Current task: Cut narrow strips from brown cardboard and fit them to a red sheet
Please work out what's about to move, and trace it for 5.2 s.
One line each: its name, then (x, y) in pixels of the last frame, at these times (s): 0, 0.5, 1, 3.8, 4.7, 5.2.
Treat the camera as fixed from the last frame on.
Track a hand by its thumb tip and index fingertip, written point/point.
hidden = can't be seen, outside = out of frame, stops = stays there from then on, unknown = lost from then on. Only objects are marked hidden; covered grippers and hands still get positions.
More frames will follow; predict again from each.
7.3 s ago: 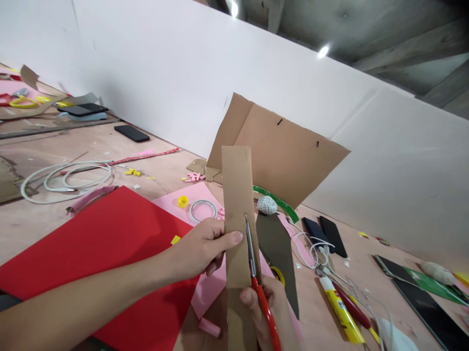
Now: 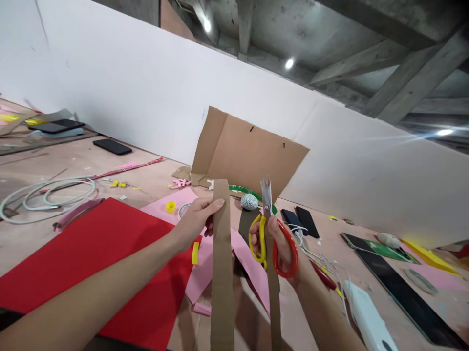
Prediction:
red and yellow handled scissors: (269, 220) (300, 201) (335, 185) (303, 282) (330, 284) (317, 278)
long brown cardboard strip: (222, 268) (203, 270) (235, 286) (183, 268) (241, 294) (234, 271)
thin brown cardboard strip: (274, 288) (274, 275) (284, 270) hidden hidden hidden
left hand: (227, 200)/(219, 217) (225, 198)/(220, 206) (286, 264)/(275, 255) (227, 271)/(223, 272) unknown
right hand: (273, 213)/(253, 230) (312, 196)/(275, 211) (375, 170)/(302, 189) (275, 285)/(267, 280) (298, 273)/(297, 272) (287, 262)/(281, 252)

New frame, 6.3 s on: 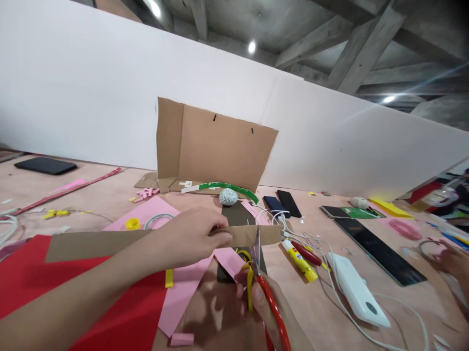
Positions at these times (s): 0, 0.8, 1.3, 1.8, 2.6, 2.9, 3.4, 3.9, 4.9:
red and yellow handled scissors: (258, 273) (256, 273) (273, 257) (271, 251) (250, 241) (250, 235) stops
long brown cardboard strip: (158, 242) (156, 245) (173, 246) (201, 213) (178, 207) (178, 209) (205, 236) (221, 235) (219, 257)
small pink paper roll: (182, 339) (182, 339) (182, 339) (182, 339) (182, 339) (182, 339) (211, 265) (238, 239) (193, 276)
left hand: (234, 234)/(215, 250) (231, 233)/(215, 247) (228, 200)/(218, 208) (178, 173)/(174, 173) (150, 200)/(145, 197) (149, 201)/(143, 199) (178, 226)/(173, 223) (183, 235)/(184, 241) (188, 276)/(201, 283)
right hand: (261, 269)/(255, 258) (251, 273)/(248, 260) (264, 254)/(263, 250) (265, 269)/(271, 258) (253, 244)/(262, 245) (212, 297)/(216, 302) (210, 267)/(210, 241) (240, 235)/(236, 225) (200, 278)/(194, 278)

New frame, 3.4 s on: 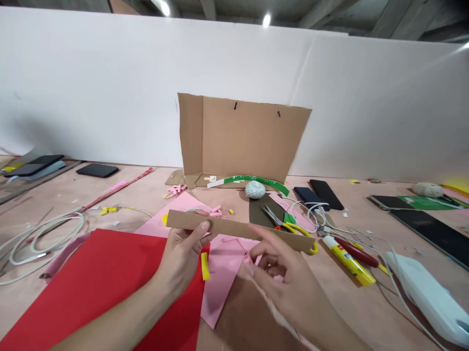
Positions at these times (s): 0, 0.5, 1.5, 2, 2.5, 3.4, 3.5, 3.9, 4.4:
long brown cardboard strip: (238, 230) (254, 228) (253, 251) (252, 249) (260, 247) (261, 223) (257, 212) (250, 206) (225, 192)
small pink paper roll: (248, 260) (274, 233) (228, 268) (224, 268) (212, 246) (183, 239) (199, 244) hidden hidden
left hand: (211, 221)/(205, 217) (216, 228)/(217, 234) (223, 267)/(237, 275) (222, 267)/(232, 274) (218, 247)/(216, 252) (194, 229)/(193, 227) (200, 244)/(202, 238) (254, 238)/(248, 252) (233, 228)/(228, 245)
right hand: (248, 262)/(243, 235) (275, 228)/(269, 218) (236, 270)/(229, 271) (231, 270)/(226, 272) (252, 266)/(241, 257) (308, 260)/(300, 257) (301, 257)/(290, 252) (260, 247)/(256, 246) (287, 238)/(283, 238)

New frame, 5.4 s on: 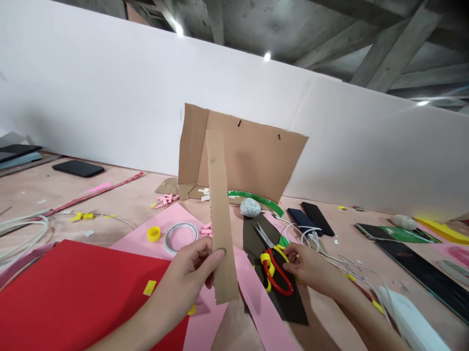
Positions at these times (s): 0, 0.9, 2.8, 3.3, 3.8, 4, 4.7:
red and yellow handled scissors: (273, 254) (282, 248) hidden hidden hidden (243, 297) (245, 300)
long brown cardboard strip: (221, 214) (217, 210) (180, 184) (189, 191) (194, 194) (207, 202) (210, 203)
curled yellow paper strip: (266, 259) (267, 246) hidden hidden hidden (257, 332) (257, 333)
left hand: (226, 248)/(219, 268) (226, 244)/(219, 263) (198, 223)/(203, 225) (203, 227)/(206, 232) (208, 232)/(207, 241) (215, 239)/(212, 249) (219, 243)/(218, 253)
right hand: (286, 264)/(284, 261) (277, 261)/(278, 251) unknown

